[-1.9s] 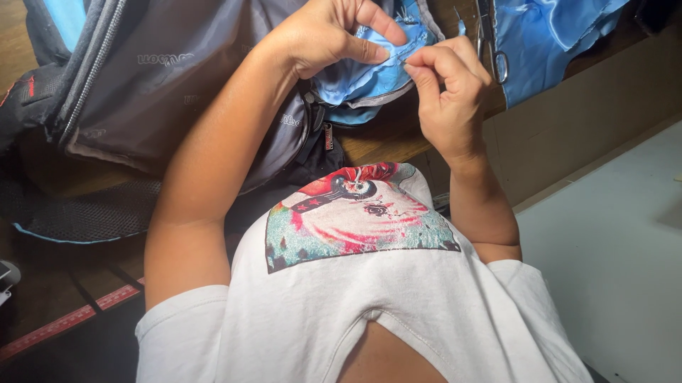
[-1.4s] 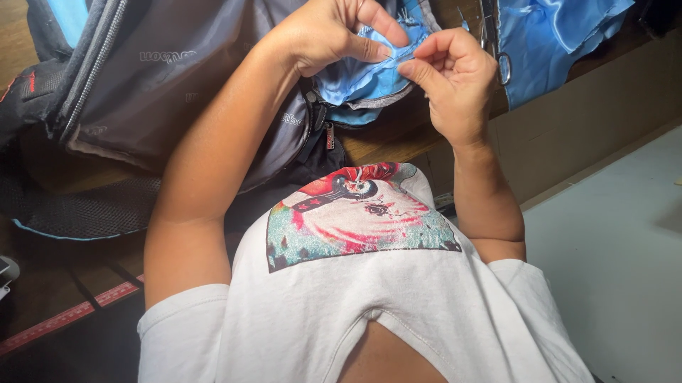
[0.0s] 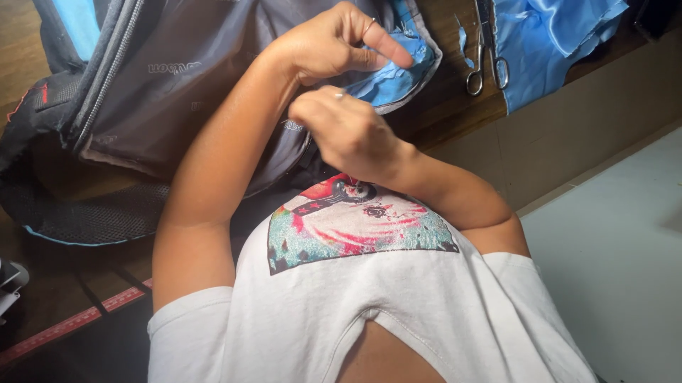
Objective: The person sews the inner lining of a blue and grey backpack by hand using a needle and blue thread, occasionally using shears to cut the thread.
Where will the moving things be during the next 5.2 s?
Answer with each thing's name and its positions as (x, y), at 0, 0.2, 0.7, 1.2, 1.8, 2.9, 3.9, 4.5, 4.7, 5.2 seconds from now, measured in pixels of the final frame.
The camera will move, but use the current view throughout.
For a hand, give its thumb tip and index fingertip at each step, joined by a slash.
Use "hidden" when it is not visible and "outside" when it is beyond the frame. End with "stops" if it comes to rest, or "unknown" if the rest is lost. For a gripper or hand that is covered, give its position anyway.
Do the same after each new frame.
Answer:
sewing needle with blue thread: (290, 116) (327, 106) (409, 83) (407, 81) (407, 86) (403, 81) (398, 71) (378, 63) (354, 81) (294, 128)
left hand: (385, 65)/(405, 59) (384, 74)/(409, 57) (389, 75)/(403, 62) (390, 74)/(402, 63) (393, 71)/(403, 54) (393, 69)/(404, 59) (390, 69)/(400, 57) (382, 68)/(402, 44) (377, 67)/(390, 66) (395, 72)/(405, 70)
right hand: (306, 113)/(297, 116) (391, 85)/(386, 91) (424, 79)/(422, 84) (424, 79)/(421, 86) (419, 85)/(417, 92) (412, 82)/(412, 89) (391, 74)/(417, 65) (381, 64)/(391, 65) (327, 83)/(333, 88) (322, 121)/(304, 128)

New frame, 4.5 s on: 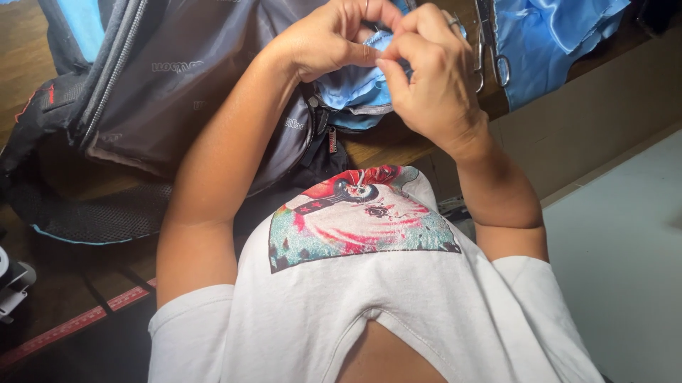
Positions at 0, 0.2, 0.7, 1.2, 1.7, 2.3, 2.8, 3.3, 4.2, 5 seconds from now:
blue and grey backpack with blue satin lining: (226, 73) (229, 71) (228, 71) (225, 72) (225, 74) (223, 74) (224, 75) (224, 72) (226, 55) (236, 62)
sewing needle with blue thread: (377, 60) (354, 77) (295, 124) (401, 89) (400, 81) (396, 82) (395, 80) (387, 71) hidden (293, 127)
left hand: (382, 65)/(401, 41) (377, 64)/(390, 63) (395, 68)/(405, 67) (392, 69)/(402, 51) (393, 68)/(398, 48) (389, 71)/(396, 50) (389, 74)/(393, 49) (386, 67)/(399, 43) (407, 74)/(429, 65) (418, 48)/(423, 29)
right hand: (380, 60)/(391, 61) (327, 79)/(333, 84) (322, 117)/(304, 124) (409, 86)/(410, 87) (408, 82)/(407, 83) (399, 82)/(403, 85) (392, 81)/(406, 82) (390, 75)/(390, 68) (378, 66)/(388, 77) (300, 113)/(310, 128)

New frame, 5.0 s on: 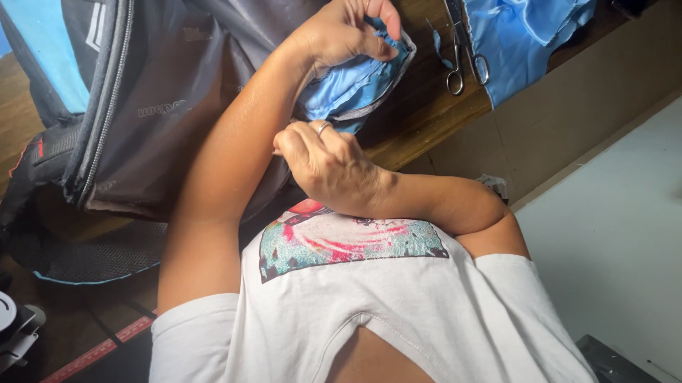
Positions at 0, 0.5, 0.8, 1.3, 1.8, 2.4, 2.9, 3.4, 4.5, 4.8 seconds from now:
blue and grey backpack with blue satin lining: (215, 90) (196, 86) (196, 89) (207, 101) (208, 102) (207, 100) (207, 101) (207, 101) (214, 83) (216, 78)
sewing needle with blue thread: (275, 151) (345, 111) (384, 88) (372, 94) (376, 94) (385, 90) (376, 92) (369, 90) (365, 90) (354, 84)
left hand: (393, 57)/(395, 38) (370, 71)/(333, 62) (365, 84)/(323, 72) (368, 75)/(342, 85) (367, 74)/(339, 85) (365, 72)/(345, 84) (364, 72)/(347, 83) (366, 76)/(340, 83) (355, 69)/(348, 79) (352, 67)/(346, 79)
right hand: (280, 137)/(292, 150) (397, 111)/(394, 106) (393, 96)/(393, 88) (379, 96)/(378, 91) (382, 97)/(382, 94) (393, 84)/(397, 82) (383, 90)/(384, 92) (371, 91)/(377, 92) (367, 97)/(364, 84) (357, 83)/(363, 93)

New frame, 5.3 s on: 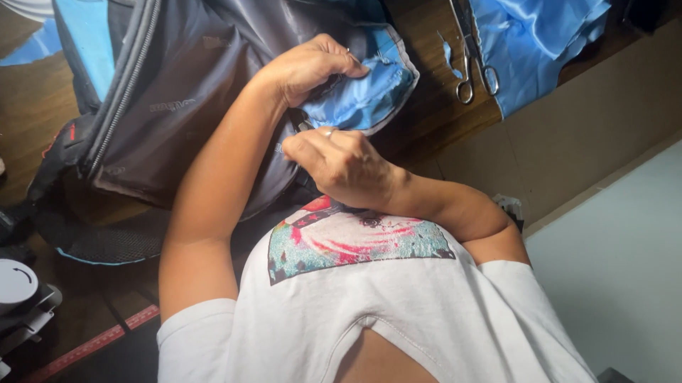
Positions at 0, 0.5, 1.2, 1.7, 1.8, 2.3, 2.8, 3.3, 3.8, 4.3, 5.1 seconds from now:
blue and grey backpack with blue satin lining: (229, 93) (220, 101) stops
sewing needle with blue thread: (282, 152) (377, 110) (379, 112) (376, 107) (375, 107) (373, 103) (372, 101) (374, 104) (373, 104) (365, 107) (288, 132)
left hand: (367, 72)/(353, 82) (375, 90)/(343, 93) (373, 94)/(340, 94) (372, 91)/(339, 93) (372, 91)/(342, 95) (369, 92)/(364, 100) (367, 89)/(361, 97) (366, 88)/(364, 96) (367, 92)/(361, 97) (366, 99)/(361, 104) (378, 102)/(355, 102)
right hand: (301, 140)/(296, 151) (385, 107)/(384, 108) (387, 114)/(384, 118) (382, 110)/(382, 114) (381, 109)/(380, 113) (378, 106)/(378, 109) (376, 103)/(379, 106) (379, 106)/(380, 110) (378, 106)/(379, 110) (350, 123)/(372, 107) (293, 123)/(300, 129)

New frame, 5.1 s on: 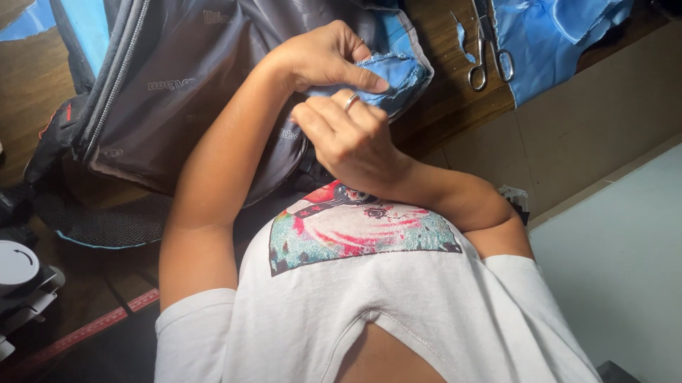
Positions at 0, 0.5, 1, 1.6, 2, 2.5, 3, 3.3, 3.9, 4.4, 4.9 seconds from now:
sewing needle with blue thread: (292, 117) (344, 113) (386, 109) (386, 107) (388, 105) (383, 102) (383, 99) (381, 99) (378, 95) (379, 92) (376, 86)
right hand: (298, 108)/(305, 113) (348, 126)/(347, 119) (388, 114)/(390, 111) (390, 112)/(389, 114) (389, 109)/(390, 110) (386, 107)/(387, 108) (386, 104)/(385, 108) (384, 103)/(385, 107) (381, 98)/(383, 103) (380, 96)/(384, 98) (374, 89)/(386, 88)

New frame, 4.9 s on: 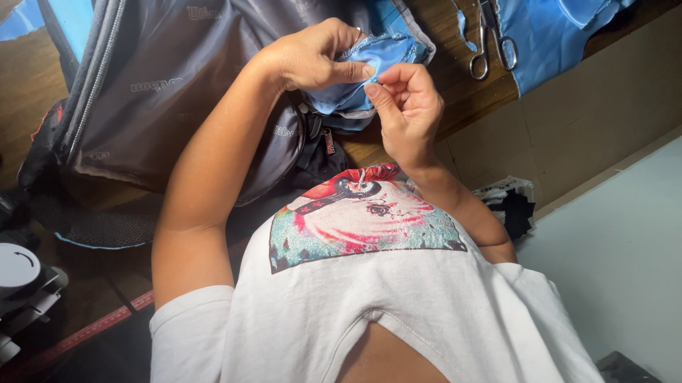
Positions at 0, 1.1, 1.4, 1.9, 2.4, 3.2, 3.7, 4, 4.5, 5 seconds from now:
blue and grey backpack with blue satin lining: (213, 83) (220, 86) (219, 85) (222, 80) (223, 81) (219, 79) (232, 89) (225, 92) (213, 89) (213, 88)
sewing needle with blue thread: (372, 81) (366, 67) (366, 68) (357, 51) (362, 48) (371, 43) (415, 61) (440, 71) (411, 97) (386, 92)
left hand: (375, 74)/(362, 78) (379, 72)/(363, 72) (375, 89)/(373, 76) (373, 71)/(348, 59) (376, 80)/(386, 43) (395, 67)/(378, 66) (392, 76)/(393, 68) (397, 71)/(366, 75) (394, 79)/(356, 78) (395, 72)/(354, 75)
right hand: (371, 84)/(383, 83) (367, 71)/(376, 73) (373, 66)/(382, 68) (368, 48)/(378, 49) (350, 22)/(364, 29) (377, 42)/(382, 44) (406, 18)/(382, 58) (438, 93)/(422, 88) (410, 99)/(408, 108) (390, 91)/(393, 93)

